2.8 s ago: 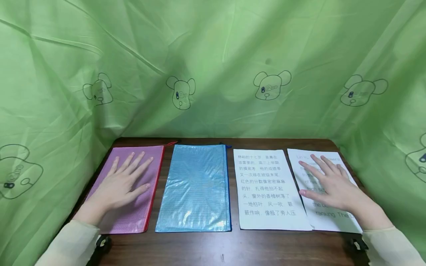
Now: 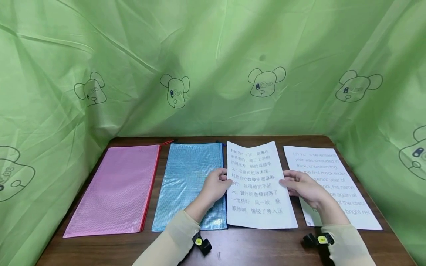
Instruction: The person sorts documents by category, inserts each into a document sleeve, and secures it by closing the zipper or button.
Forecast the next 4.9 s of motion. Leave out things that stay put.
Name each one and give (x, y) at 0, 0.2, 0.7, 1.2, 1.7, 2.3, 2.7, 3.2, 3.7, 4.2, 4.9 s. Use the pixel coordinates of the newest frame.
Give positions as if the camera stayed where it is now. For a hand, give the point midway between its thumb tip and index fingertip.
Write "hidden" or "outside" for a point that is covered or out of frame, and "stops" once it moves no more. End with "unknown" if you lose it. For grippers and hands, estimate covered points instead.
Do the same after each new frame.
white document with Chinese text: (258, 184) (255, 178) (253, 174) (256, 173) (263, 172) (268, 174) (268, 175) (267, 175) (268, 175) (263, 178) (251, 177)
blue mesh zipper document sleeve: (192, 185) (192, 185) (192, 185) (192, 185) (192, 185) (192, 185) (193, 184) (192, 185) (189, 181) (188, 177) (191, 177)
left hand: (230, 177) (228, 172) (224, 170) (225, 171) (217, 167) (224, 180) (221, 185) (219, 185) (214, 176) (210, 170) (212, 170)
right hand: (279, 179) (275, 175) (272, 174) (274, 173) (282, 171) (286, 173) (286, 174) (286, 174) (285, 174) (281, 175) (271, 172)

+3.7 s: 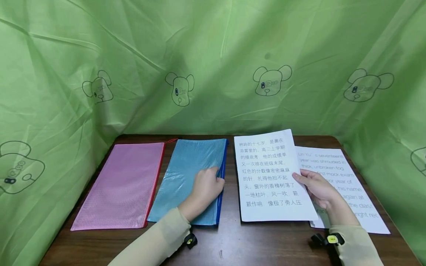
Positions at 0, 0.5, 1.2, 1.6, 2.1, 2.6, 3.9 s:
white document with Chinese text: (272, 174) (267, 177) (255, 176) (247, 177) stops
right hand: (290, 175) (285, 175) (275, 172) (268, 173) (268, 169) (269, 166) (265, 166)

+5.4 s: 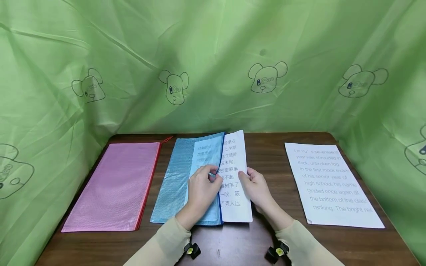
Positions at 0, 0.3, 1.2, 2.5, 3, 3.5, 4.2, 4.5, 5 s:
white document with Chinese text: (218, 175) (212, 175) (209, 176) (199, 180) (198, 180) (199, 180) (196, 182) stops
right hand: (237, 172) (231, 173) (232, 172) (225, 173) (225, 173) (225, 173) (237, 140) (232, 139) (237, 141)

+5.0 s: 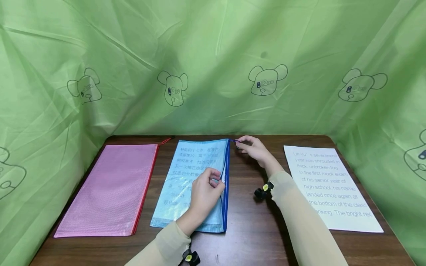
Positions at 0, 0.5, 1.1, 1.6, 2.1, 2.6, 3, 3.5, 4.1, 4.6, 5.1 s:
left hand: (220, 180) (219, 180) (222, 172) (229, 141) (230, 144) (225, 143) (221, 139) (218, 137) (217, 138) (218, 139) (215, 130)
right hand: (236, 144) (243, 142) (241, 146) (242, 146) (242, 146) (241, 146) (235, 148) (231, 149) (228, 156) (231, 166) (229, 181)

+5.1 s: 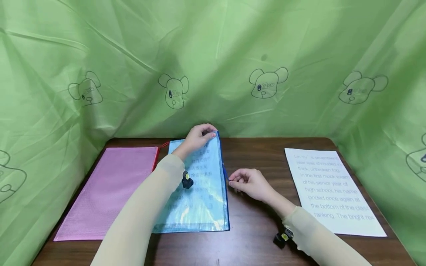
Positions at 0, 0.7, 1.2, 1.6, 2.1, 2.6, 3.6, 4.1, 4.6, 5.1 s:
left hand: (215, 133) (210, 129) (207, 131) (205, 130) (203, 130) (207, 132) (219, 140) (218, 140) (214, 142) (207, 142)
right hand: (229, 184) (234, 202) (239, 219) (240, 233) (242, 243) (243, 247) (237, 222) (241, 216) (246, 213) (258, 202)

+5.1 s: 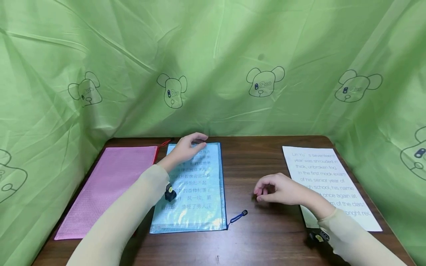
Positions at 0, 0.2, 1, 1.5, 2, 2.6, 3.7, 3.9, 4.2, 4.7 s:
white document with English text: (326, 186) (326, 186) (326, 186) (325, 186) (317, 184) (300, 182) (271, 165) (261, 164) (246, 162) (222, 161)
left hand: (206, 141) (209, 143) (273, 153) (290, 167) (290, 172) (273, 167) (241, 162) (231, 160) (218, 160) (196, 157)
right hand: (256, 199) (266, 193) (333, 169) (347, 177) (343, 177) (323, 177) (290, 161) (282, 161) (267, 157) (247, 160)

